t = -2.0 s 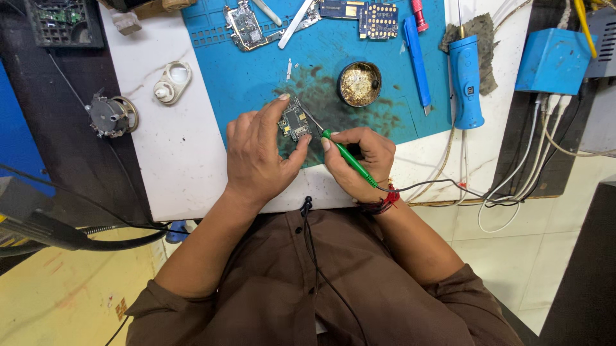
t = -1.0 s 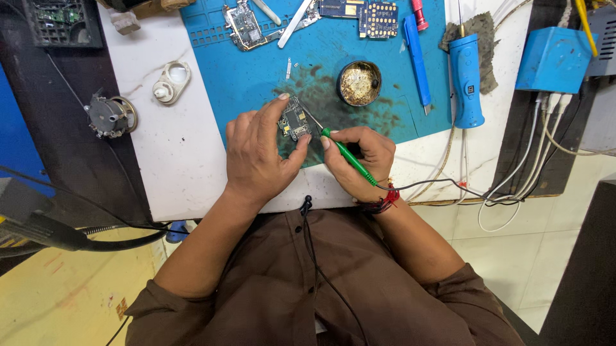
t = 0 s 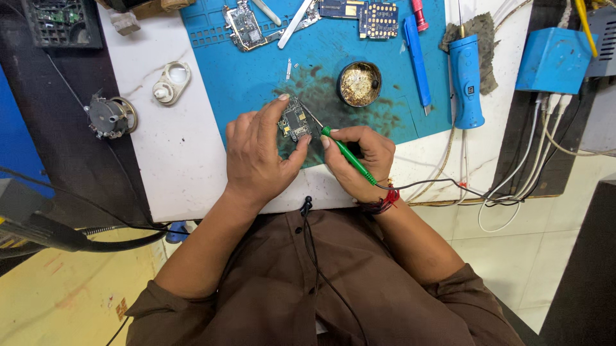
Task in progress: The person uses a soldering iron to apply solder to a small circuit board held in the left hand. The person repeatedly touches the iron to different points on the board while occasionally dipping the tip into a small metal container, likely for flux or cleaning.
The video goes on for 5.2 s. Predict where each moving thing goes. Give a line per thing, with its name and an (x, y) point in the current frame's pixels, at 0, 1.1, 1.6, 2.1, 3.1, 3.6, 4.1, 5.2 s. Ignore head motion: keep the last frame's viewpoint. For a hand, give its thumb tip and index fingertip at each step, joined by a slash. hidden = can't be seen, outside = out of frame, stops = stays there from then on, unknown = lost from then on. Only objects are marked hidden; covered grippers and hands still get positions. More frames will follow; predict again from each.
small dark circuit board: (294, 119) (293, 119) (292, 117) (277, 105) stops
green soldering iron: (343, 150) (345, 148) (348, 149) (343, 154) (340, 155) (340, 155) (342, 153) (365, 151)
left hand: (305, 140)/(284, 97) (305, 141)/(284, 97) (295, 135)/(281, 103) (280, 121)/(265, 91) stops
right hand: (328, 138)/(334, 134) (330, 136)/(337, 131) (333, 138)/(342, 132) (327, 142)/(335, 139) (324, 143)/(329, 142) (325, 144)/(331, 143) (326, 140)/(332, 139) (353, 135)/(361, 133)

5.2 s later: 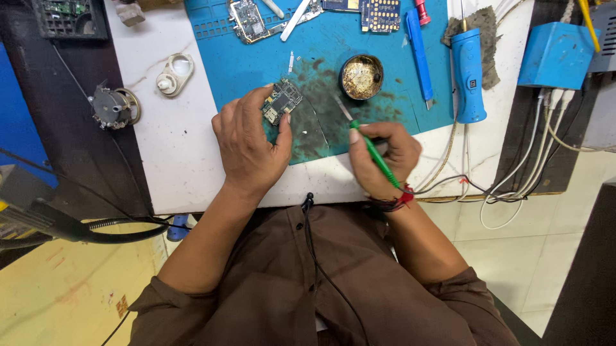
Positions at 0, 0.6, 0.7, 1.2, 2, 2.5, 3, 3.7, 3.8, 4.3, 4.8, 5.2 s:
green soldering iron: (370, 147) (402, 119) (402, 118) (381, 140) (347, 152) stops
right hand: (357, 130)/(366, 129) (390, 99)/(398, 104) (389, 97)/(400, 102) (368, 120)/(377, 119) (331, 137)/(339, 138) (330, 141)/(337, 141) (331, 140)/(338, 140) (333, 138)/(341, 137) (332, 140)/(338, 140) (331, 139)/(337, 137) stops

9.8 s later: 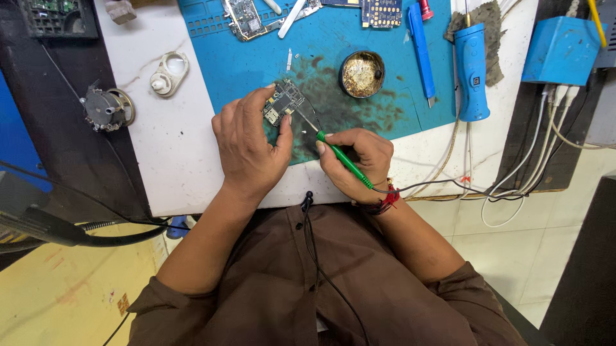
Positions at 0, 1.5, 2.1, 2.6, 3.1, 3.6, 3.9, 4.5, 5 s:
green soldering iron: (339, 154) (340, 152) (341, 152) (339, 153) (339, 153) (341, 152) (340, 153) (339, 152) (348, 140)
right hand: (322, 141)/(329, 139) (323, 138)/(331, 135) (323, 138)/(331, 135) (323, 140)/(329, 137) (323, 140)/(331, 138) (324, 138)/(331, 134) (324, 141)/(330, 139) (322, 140)/(328, 137) (336, 127)/(344, 125)

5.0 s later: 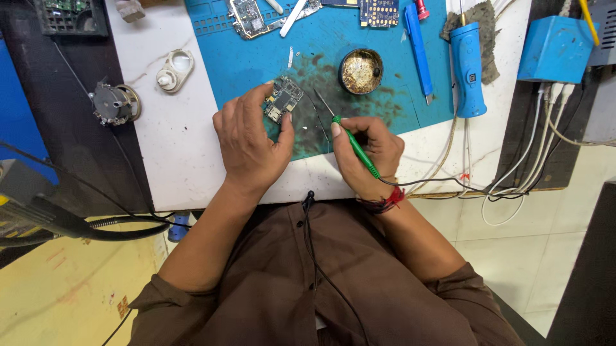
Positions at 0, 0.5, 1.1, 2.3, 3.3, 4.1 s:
small dark circuit board: (283, 99) (286, 108) (293, 104) (293, 105) (292, 103) (298, 103)
green soldering iron: (349, 137) (358, 137) (352, 144) (350, 142) (351, 143) (372, 131)
left hand: (287, 118)/(268, 85) (294, 136)/(272, 78) (298, 133)/(281, 76) (299, 132)/(283, 79) stops
right hand: (338, 125)/(345, 122) (344, 128)/(350, 122) (337, 134)/(345, 133) (330, 126)/(340, 125) (333, 133)/(343, 131) (357, 117)/(365, 115)

